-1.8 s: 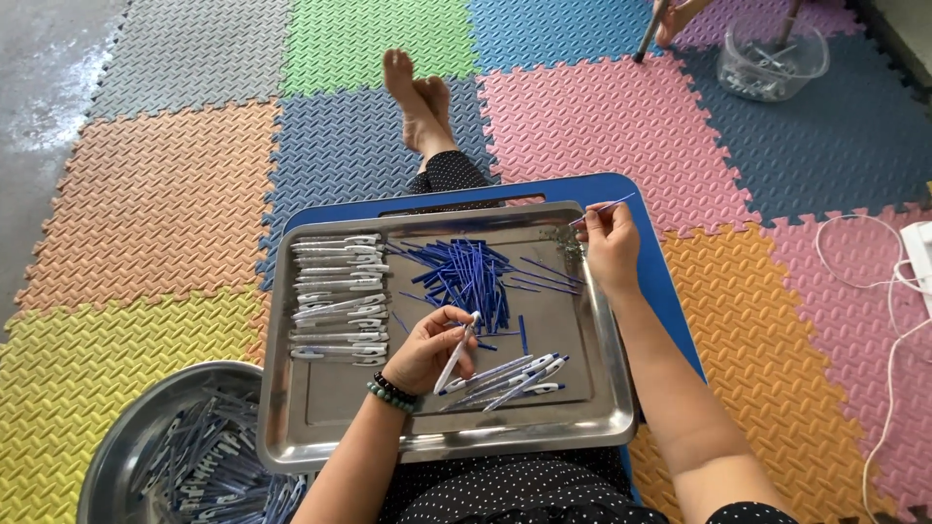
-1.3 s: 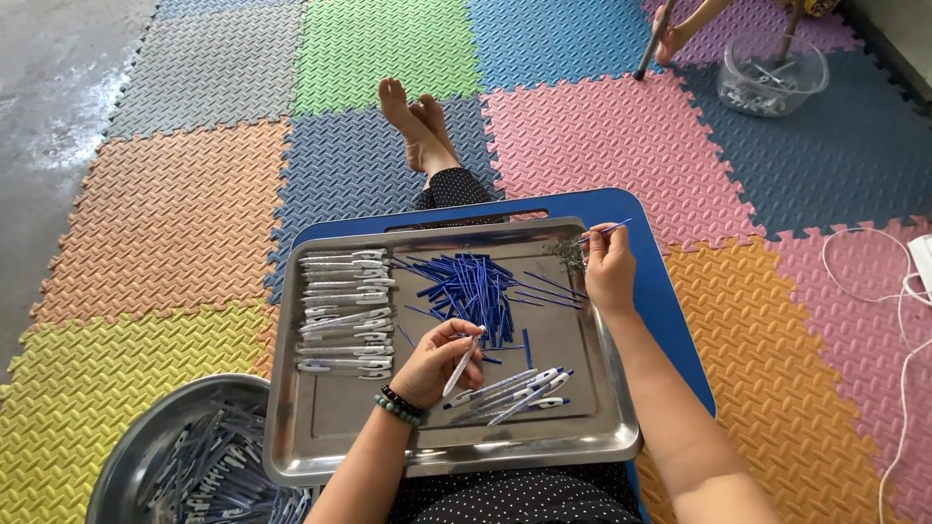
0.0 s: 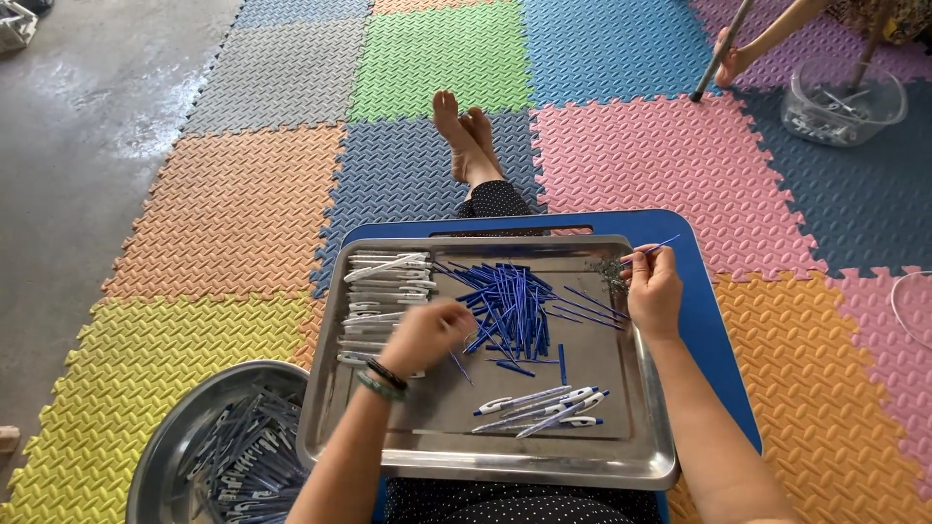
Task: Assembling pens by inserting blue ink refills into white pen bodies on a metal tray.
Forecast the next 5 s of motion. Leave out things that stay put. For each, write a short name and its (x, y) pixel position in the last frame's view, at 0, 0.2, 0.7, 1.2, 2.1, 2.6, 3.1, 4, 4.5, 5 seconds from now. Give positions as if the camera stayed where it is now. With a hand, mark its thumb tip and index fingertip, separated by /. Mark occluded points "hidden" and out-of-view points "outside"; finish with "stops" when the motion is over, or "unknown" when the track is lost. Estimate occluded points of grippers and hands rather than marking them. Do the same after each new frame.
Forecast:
thin blue ink refill: (650, 247) (651, 246) (648, 245) (589, 272) (554, 309) (538, 322) (537, 326) (529, 330) hidden hidden
white pen body: (521, 400) (521, 400) (524, 398) (522, 337) (496, 353) (502, 354) (500, 352) (497, 348) (516, 381) (514, 392)
blue pen plunger rod: hidden hidden hidden hidden hidden hidden hidden hidden (524, 329) (559, 313)
left hand: (467, 328)/(468, 319) (509, 399)/(509, 380) (503, 399)/(502, 397) (511, 343)/(506, 329) (480, 333)/(481, 310) (497, 351)/(492, 319) (502, 355)/(491, 318) (500, 351)/(490, 314) (514, 385)/(519, 349) (514, 397)/(525, 357)
right hand: (641, 250)/(637, 253) (639, 252)/(636, 254) (636, 253)/(635, 252) (569, 283)/(577, 276) (522, 323)/(527, 317) (504, 340)/(508, 333) (502, 340)/(506, 335) (516, 334)/(515, 300) (522, 318)/(522, 330) (573, 287)/(560, 293)

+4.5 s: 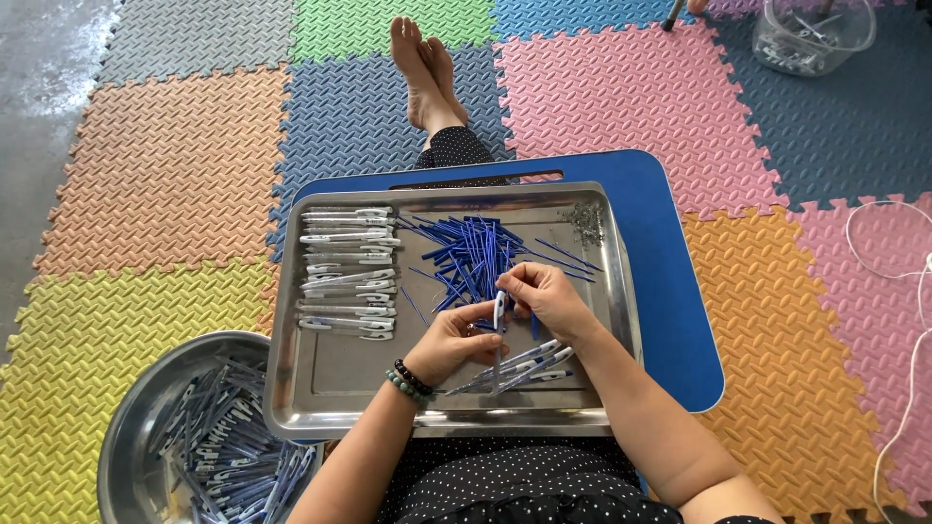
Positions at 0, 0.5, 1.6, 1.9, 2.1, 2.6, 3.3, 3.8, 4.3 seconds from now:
thin blue ink refill: hidden hidden (609, 204) (629, 203) (626, 205) (634, 208) (632, 209) (629, 210) (621, 215)
white pen body: (498, 338) (497, 349) (471, 339) (471, 336) (471, 334) (380, 266) (342, 274) stops
white pen body: hidden hidden (520, 363) (520, 363) (520, 363) (520, 363) (520, 363) (525, 363) (515, 338)
blue pen plunger rod: (504, 285) (539, 267) hidden hidden hidden hidden hidden hidden hidden
left hand: (497, 342)/(500, 306) (497, 353)/(506, 313) (476, 314)/(486, 299) (474, 312)/(483, 297) (475, 311)/(482, 298) (365, 256)/(349, 250) (488, 329)/(488, 318) (527, 371)/(525, 359) (514, 346)/(521, 325)
right hand: (501, 274)/(502, 286) (552, 239)/(540, 247) (603, 203)/(605, 209) (617, 199)/(620, 202) (618, 200)/(619, 205) (626, 205)/(627, 209) (623, 206)/(625, 211) (618, 206)/(619, 212) (610, 212)/(611, 214)

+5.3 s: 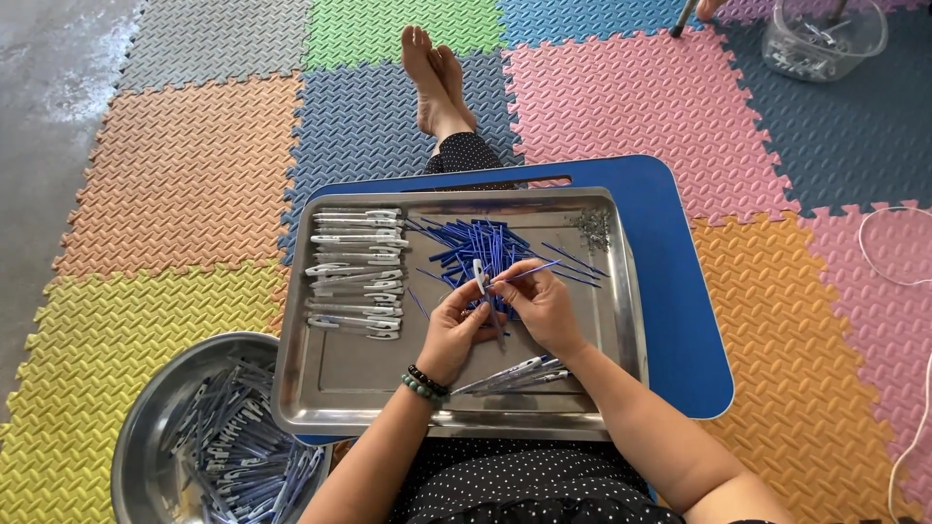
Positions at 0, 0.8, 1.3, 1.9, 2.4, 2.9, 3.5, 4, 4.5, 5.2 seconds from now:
thin blue ink refill: (524, 272) (517, 291) hidden hidden hidden hidden (511, 281) (612, 219) (633, 222) (640, 218)
white pen body: (489, 303) (491, 304) (489, 307) (507, 344) (497, 335) (475, 330) (467, 339) (474, 328) (471, 318) (349, 267)
left hand: (485, 303)/(482, 279) (487, 305)/(479, 281) (486, 310)/(485, 284) (506, 345)/(514, 322) (493, 326)/(498, 294) (474, 312)/(486, 302) (469, 316)/(476, 305) (474, 306)/(482, 296) (466, 298)/(472, 288) (344, 284)/(328, 269)
right hand: (496, 285)/(504, 278) (489, 292)/(496, 289) (504, 284)/(500, 266) (543, 248)/(530, 258) (517, 265)/(512, 271) (505, 280)/(500, 294) (517, 276)/(505, 278) (598, 221)/(600, 220) (626, 217)/(626, 220) (634, 215)/(634, 215)

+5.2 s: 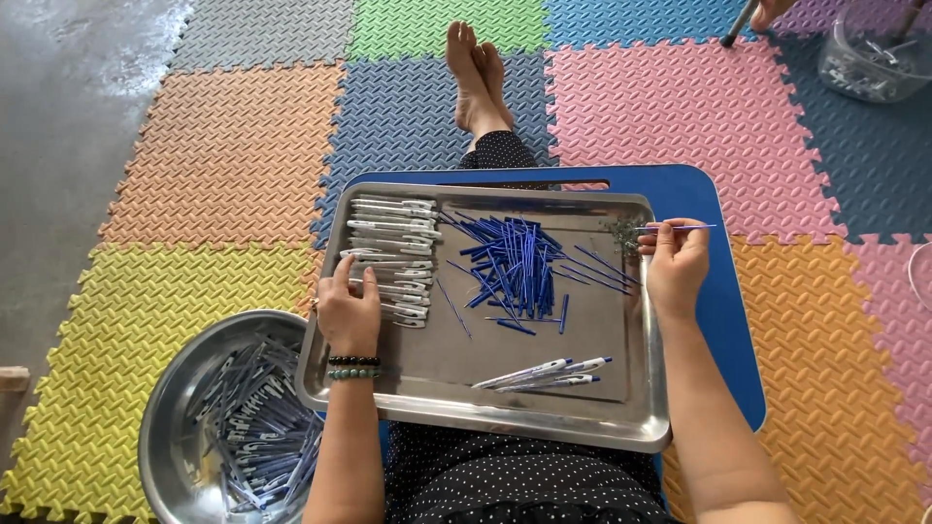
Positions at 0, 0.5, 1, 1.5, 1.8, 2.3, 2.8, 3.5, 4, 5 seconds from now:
metal tray: (488, 310) (488, 310) (488, 310) (488, 310) (491, 311) (506, 306) (514, 309) stops
thin blue ink refill: (676, 227) (675, 225) (676, 227) (670, 214) (648, 219) (648, 199) (574, 252) (543, 286) (532, 303) hidden
white pen body: (527, 373) (527, 373) (533, 375) (521, 325) (537, 333) (562, 351) (507, 307) (505, 312) (509, 311) (524, 353)
left hand: (369, 271)/(355, 255) (453, 291)/(431, 252) (545, 384)/(543, 368) (534, 332)/(537, 318) (550, 326)/(549, 312) (564, 326)/(561, 315) (507, 301)/(500, 269) (511, 312)/(496, 271) (512, 312)/(494, 273) (526, 351)/(535, 313)
right hand: (669, 224)/(669, 223) (670, 223)/(670, 223) (672, 225)/(671, 224) (659, 213)/(647, 217) (643, 215)/(631, 226) (644, 197)/(637, 206) (566, 253)/(565, 254) (510, 299)/(517, 293) (509, 307)/(510, 297) (566, 257)/(551, 266)

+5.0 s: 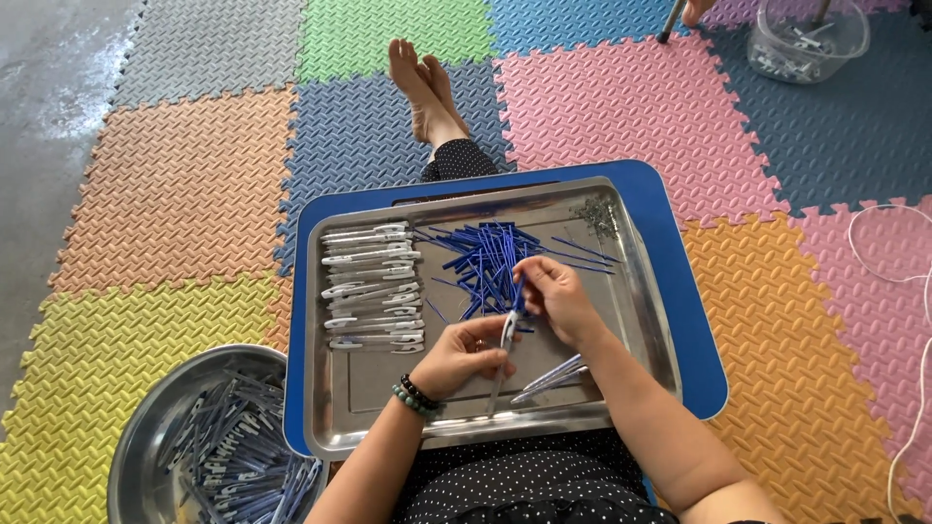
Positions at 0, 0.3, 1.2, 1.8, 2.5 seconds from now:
white pen body: (502, 357) (501, 361) (490, 353) (495, 349) (456, 337)
blue pen plunger rod: (518, 294) (544, 280) (508, 274) hidden hidden
left hand: (504, 354)/(509, 316) (505, 362)/(515, 323) (492, 344)/(495, 295) (493, 342)/(492, 292) (471, 311)/(471, 321)
right hand: (532, 257)/(519, 268) (578, 237)/(560, 242) (516, 279)/(514, 274) (504, 293)/(501, 289) (498, 294)/(492, 305)

